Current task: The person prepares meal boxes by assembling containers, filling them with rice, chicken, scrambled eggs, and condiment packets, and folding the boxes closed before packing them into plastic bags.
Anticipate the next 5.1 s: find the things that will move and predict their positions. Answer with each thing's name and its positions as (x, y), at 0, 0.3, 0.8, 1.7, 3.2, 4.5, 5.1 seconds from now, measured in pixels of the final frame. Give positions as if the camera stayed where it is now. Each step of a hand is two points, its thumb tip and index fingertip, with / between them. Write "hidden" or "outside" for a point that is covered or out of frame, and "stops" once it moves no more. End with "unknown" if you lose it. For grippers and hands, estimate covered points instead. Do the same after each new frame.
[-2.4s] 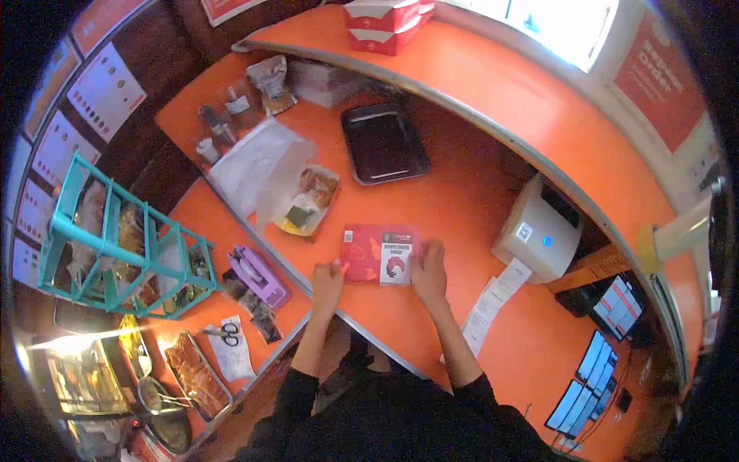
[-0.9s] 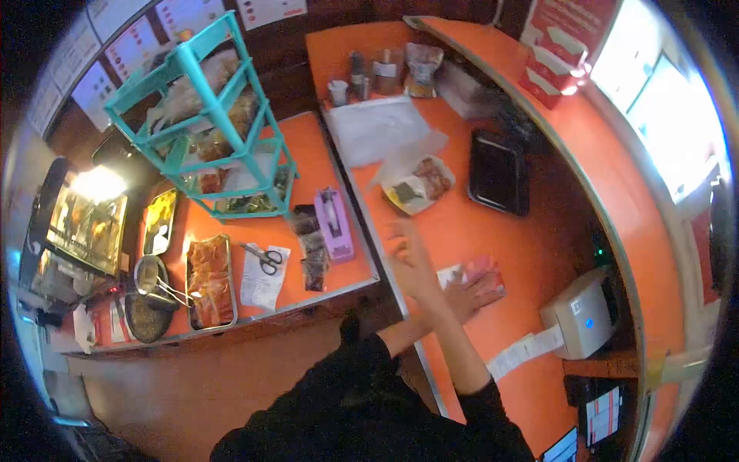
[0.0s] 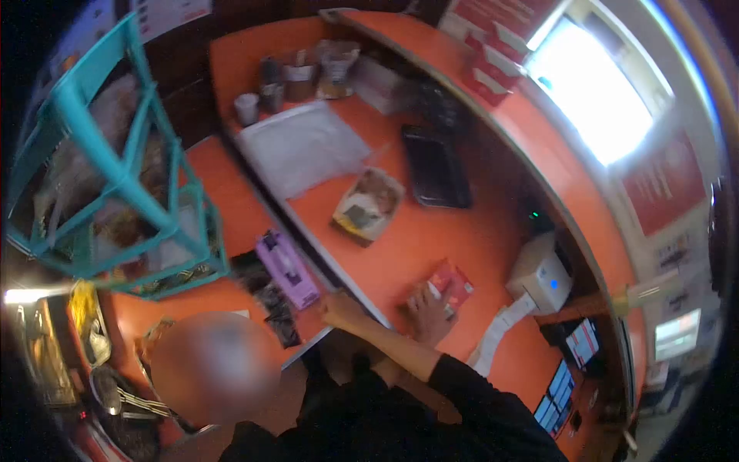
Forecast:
red cardboard meal box: (442, 291) (446, 284) (457, 266) (479, 278) stops
red cardboard meal box: (368, 206) (368, 206) (368, 206) (397, 269) (403, 274) (394, 264) (396, 265)
left hand: (453, 317)/(449, 284) (458, 313)/(453, 272) (473, 289)/(459, 256) (379, 263)/(357, 239) (370, 280)/(364, 272) (423, 286)/(424, 265) (418, 286)/(406, 260)
right hand: (328, 309)/(331, 304) (452, 291)/(454, 291) (486, 264)/(492, 256) (437, 265)/(442, 262) (444, 272)/(449, 263) (460, 256)/(444, 262) (312, 300)/(316, 301)

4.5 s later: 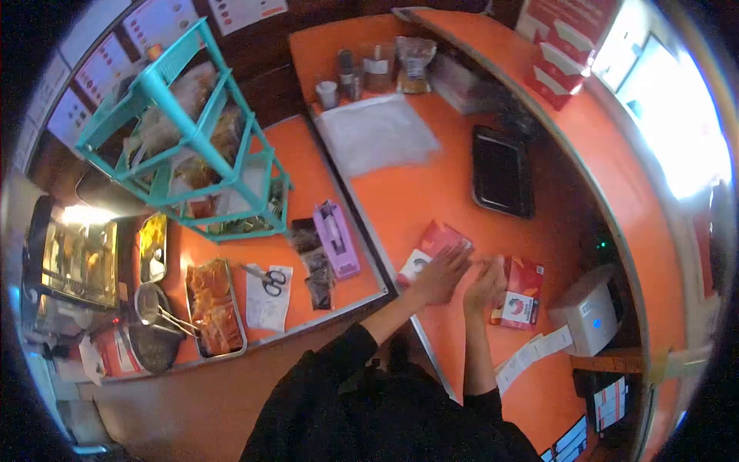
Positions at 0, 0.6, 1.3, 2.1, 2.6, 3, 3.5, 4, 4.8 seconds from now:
clear plastic bag: hidden hidden hidden (377, 134) (389, 176) (425, 208) (514, 238) (546, 396) (570, 425)
clear plastic bag: hidden hidden hidden hidden hidden hidden (451, 195) (419, 149) (507, 256)
left hand: (456, 285)/(462, 264) (447, 282)/(438, 251) (453, 270)/(439, 243) (453, 263)/(452, 228) (412, 190)/(416, 186) (425, 225)/(424, 194) (407, 165)/(413, 167) (366, 110)/(357, 111) (572, 407)/(577, 403)
right hand: (490, 258)/(474, 261) (348, 269)/(352, 273) (455, 260)/(460, 266) (391, 162)/(391, 157) (416, 175)/(419, 167) (456, 204)/(456, 199) (566, 300)/(583, 296) (561, 430)/(576, 426) (577, 435)/(592, 429)

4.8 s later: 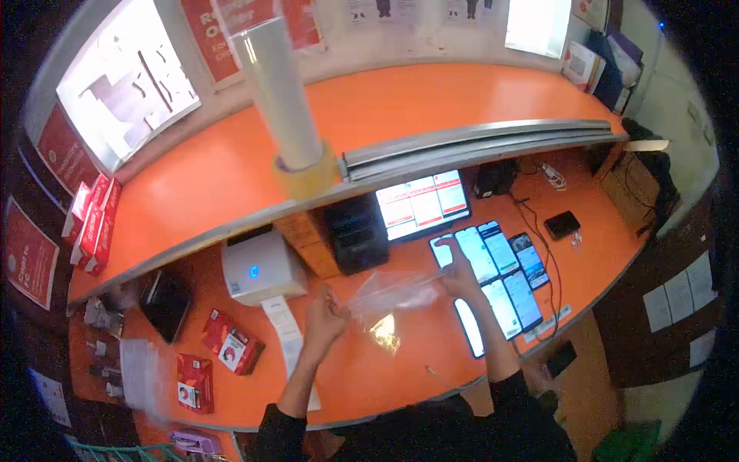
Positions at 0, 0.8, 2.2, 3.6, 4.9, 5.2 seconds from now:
clear plastic bag: (390, 303) (416, 291) (415, 277) (419, 305) (401, 325) (336, 354)
left hand: (352, 308)/(346, 304) (412, 297)/(403, 286) (341, 347)/(343, 341) (346, 345)/(333, 343) (388, 349)/(375, 328) (299, 381)/(283, 370)
right hand: (425, 280)/(432, 248) (418, 272)/(421, 268) (443, 262)/(460, 270) (450, 250)/(464, 263) (405, 296)/(393, 269) (378, 333)/(364, 301)

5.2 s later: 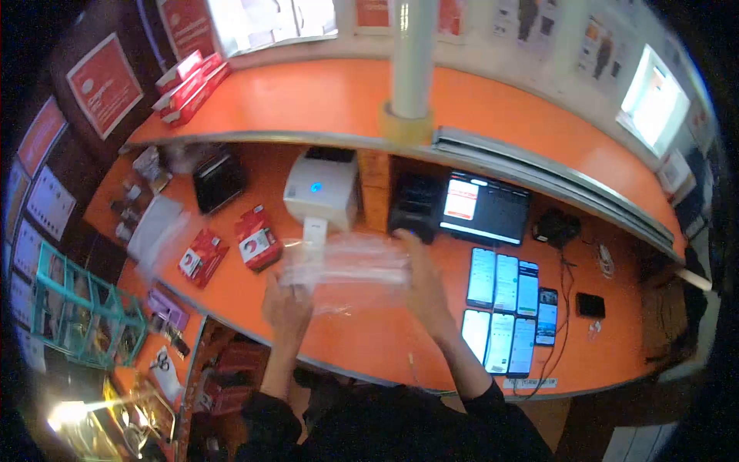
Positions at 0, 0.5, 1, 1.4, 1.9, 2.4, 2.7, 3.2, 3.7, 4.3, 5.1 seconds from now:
red cardboard meal box: (257, 239) (257, 239) (257, 239) (252, 227) (206, 279) (219, 292) stops
clear plastic bag: (350, 273) (274, 295) (251, 316) (235, 298) (233, 291) (215, 291) (216, 296) (217, 303) (175, 313) stops
left hand: (299, 292)/(293, 275) (251, 325)/(243, 310) (235, 345)/(226, 319) (231, 331)/(220, 308) (231, 312)/(221, 292) (224, 318)/(214, 291) (228, 325)/(210, 299) (228, 323)/(210, 299) (138, 385)/(142, 388) unknown
right hand: (393, 282)/(398, 246) (322, 284)/(313, 251) (287, 297)/(275, 277) (241, 237)/(246, 197) (211, 295)/(193, 254) (224, 294)/(201, 283) (202, 259)/(172, 256) (206, 267)/(174, 261) (180, 271)/(174, 263) (89, 394)/(90, 399) (45, 327)/(46, 325)

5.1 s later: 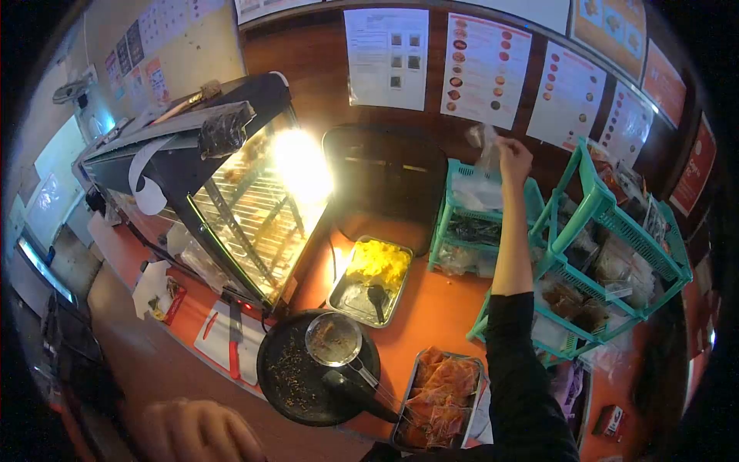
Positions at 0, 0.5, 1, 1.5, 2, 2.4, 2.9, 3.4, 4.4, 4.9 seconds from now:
red cardboard meal box: (611, 423) (611, 423) (611, 423) (611, 423) (611, 423) (611, 423) (609, 419) outside hidden hidden
small clear plastic packets: (484, 146) (487, 190) (485, 181) (501, 134) (627, 456) outside hidden hidden hidden hidden
left hand: outside (265, 393)/(284, 405) (287, 391)/(300, 400) (369, 400)/(376, 407) outside outside outside outside unknown
right hand: (498, 145)/(500, 148) (481, 202)/(503, 193) (497, 190)/(502, 189) (509, 148)/(511, 144) outside outside (612, 436)/(624, 409) outside unknown

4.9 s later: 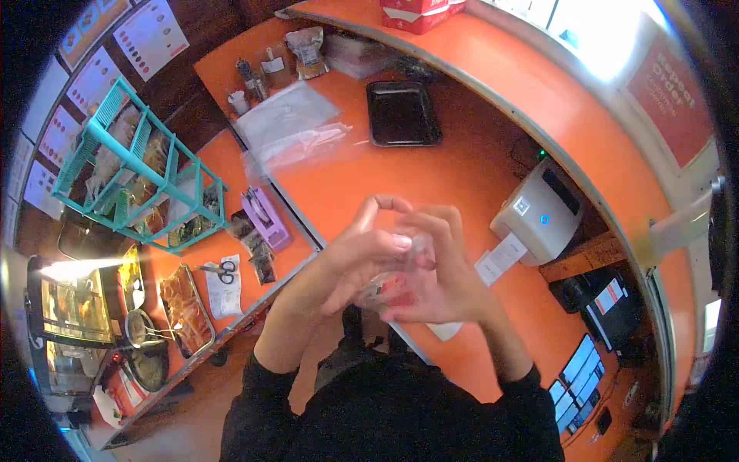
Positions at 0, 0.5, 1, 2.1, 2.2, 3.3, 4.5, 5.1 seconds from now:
red cardboard meal box: hidden hidden hidden (411, 275) (361, 271) hidden hidden hidden
red cardboard meal box: (390, 289) (376, 277) (386, 278) (344, 267) (348, 221) hidden (344, 217) (365, 200)
clear plastic bag: (395, 277) (372, 275) (375, 270) (350, 265) (345, 235) hidden (345, 192) (350, 183)
left hand: (406, 249)/(407, 202) (325, 298)/(338, 233) (399, 298)/(414, 268) (284, 235)/(279, 225) (315, 231)/(307, 219) (350, 175)/(356, 168) (346, 170)/(345, 166) (345, 171)/(340, 168)
right hand: (390, 297)/(408, 240) (394, 277)/(400, 271) (378, 280)/(373, 260) (376, 253)/(374, 231) (382, 229)/(376, 226) (238, 94)/(236, 93) (345, 180)/(353, 176) (359, 165)/(359, 162)

